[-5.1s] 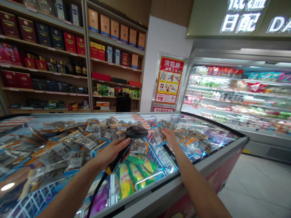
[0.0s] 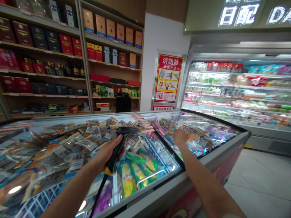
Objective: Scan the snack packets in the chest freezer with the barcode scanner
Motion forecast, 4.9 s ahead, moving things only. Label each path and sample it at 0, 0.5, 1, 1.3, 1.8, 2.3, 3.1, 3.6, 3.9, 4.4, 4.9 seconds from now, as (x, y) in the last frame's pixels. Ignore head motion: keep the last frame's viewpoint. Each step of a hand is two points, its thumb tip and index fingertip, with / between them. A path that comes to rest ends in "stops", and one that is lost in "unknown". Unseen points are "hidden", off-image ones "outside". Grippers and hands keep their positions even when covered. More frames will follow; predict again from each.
black and yellow barcode scanner: (120, 144) (118, 143) (117, 143) (119, 145) (121, 146) (121, 145) (116, 143) (122, 147) (125, 149) (122, 147) (119, 145)
clear snack packet with barcode label: hidden (136, 140) (146, 142) (151, 131) (153, 129) (169, 132) hidden hidden hidden hidden hidden
orange-edged snack packet: hidden hidden hidden (132, 148) (132, 148) (132, 148) (130, 147) (156, 131) (157, 132) (160, 131) (168, 135)
left hand: (123, 137)/(124, 148) (120, 135)/(122, 145) (122, 134)/(123, 147) (124, 136)/(124, 149) (124, 137)/(127, 146) (123, 136)/(125, 147) (120, 135)/(122, 146) (126, 138)/(126, 148) (128, 140)/(131, 149) (124, 138)/(128, 146) (122, 136)/(125, 148)
right hand: (175, 134)/(175, 131) (133, 138)/(139, 141) (146, 143)/(147, 140) (153, 131)/(153, 129) (155, 131)/(156, 127) (170, 133)/(170, 131) (130, 151)/(137, 145) (160, 129)/(159, 128) (161, 129)/(160, 128) (164, 128)/(163, 127) (172, 134)/(171, 132)

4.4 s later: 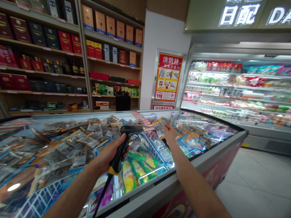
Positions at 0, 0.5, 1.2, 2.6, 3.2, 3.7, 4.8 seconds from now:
black and yellow barcode scanner: (124, 144) (121, 142) (116, 139) (121, 138) (120, 142) (119, 141) (114, 138)
orange-edged snack packet: (160, 128) (168, 132) hidden hidden hidden hidden hidden
clear snack packet with barcode label: hidden hidden (135, 136) (151, 130) (146, 130) (173, 128) hidden
left hand: (126, 135)/(129, 143) (124, 133)/(126, 145) (119, 130)/(121, 139) (121, 131)/(125, 141) (124, 134)/(126, 142) (122, 133)/(124, 143) (117, 131)/(119, 143)
right hand: (164, 126)/(163, 125) (172, 132)/(171, 131) (141, 138)/(138, 136) (152, 129)/(153, 128) (149, 129)/(147, 130) (174, 125)/(175, 124) (138, 129)/(135, 121)

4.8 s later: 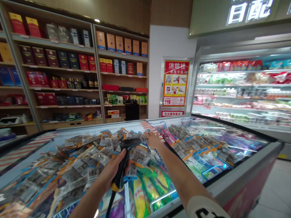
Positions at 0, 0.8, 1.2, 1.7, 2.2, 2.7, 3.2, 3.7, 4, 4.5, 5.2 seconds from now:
black and yellow barcode scanner: (124, 157) (130, 160) (129, 161) (129, 162) (128, 161) (128, 160) (128, 160) (129, 161) stops
clear snack packet with barcode label: (145, 138) (157, 148) (156, 140) (159, 138) (159, 139) (160, 137) (190, 141) hidden hidden hidden hidden
orange-edged snack packet: hidden hidden (162, 154) (162, 154) (162, 154) (162, 154) (162, 154) (159, 154) (164, 140) stops
left hand: (127, 149)/(129, 163) (134, 152)/(135, 163) (133, 153)/(134, 164) (132, 153)/(133, 165) (130, 152)/(133, 161) (131, 152)/(134, 161) (131, 152)/(133, 164) (134, 153)/(135, 164) (133, 154)/(136, 166) (135, 154)/(137, 167) (133, 153)/(136, 163)
right hand: (148, 142)/(145, 133) (162, 143)/(163, 147) (160, 141)/(160, 140) (162, 141)/(162, 140) (163, 141)/(163, 140) (165, 140)/(165, 139) (193, 143)/(194, 139) (157, 161)/(160, 150) (168, 143)/(164, 140) (166, 142)/(166, 140) (165, 144)/(164, 140)

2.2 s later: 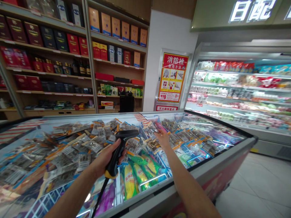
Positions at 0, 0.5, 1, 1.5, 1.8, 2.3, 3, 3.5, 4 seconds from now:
clear snack packet with barcode label: (151, 130) (153, 129) (180, 134) hidden hidden hidden hidden hidden hidden
orange-edged snack packet: (153, 145) (153, 145) (153, 145) (150, 144) (155, 132) (157, 133) (155, 133) (153, 133) (179, 127)
left hand: (122, 140)/(125, 149) (123, 141)/(126, 149) (123, 140)/(125, 151) (126, 141)/(127, 151) (125, 142)/(127, 153) (127, 143)/(128, 154) (125, 141)/(128, 150) stops
right hand: (155, 133)/(155, 132) (157, 132)/(157, 131) (183, 135)/(184, 132) (148, 151)/(151, 141) (159, 134)/(155, 132) (158, 134)/(158, 131) (157, 135)/(156, 132) (155, 136)/(154, 132) (182, 126)/(184, 124)

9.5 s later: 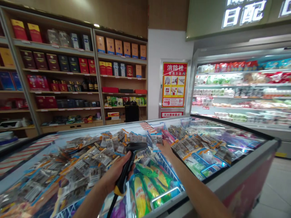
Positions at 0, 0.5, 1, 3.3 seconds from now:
blue-edged snack packet: (161, 150) (157, 139) (154, 142) hidden
left hand: (131, 152)/(134, 162) (131, 151)/(134, 160) (131, 152)/(135, 160) (124, 149)/(129, 158)

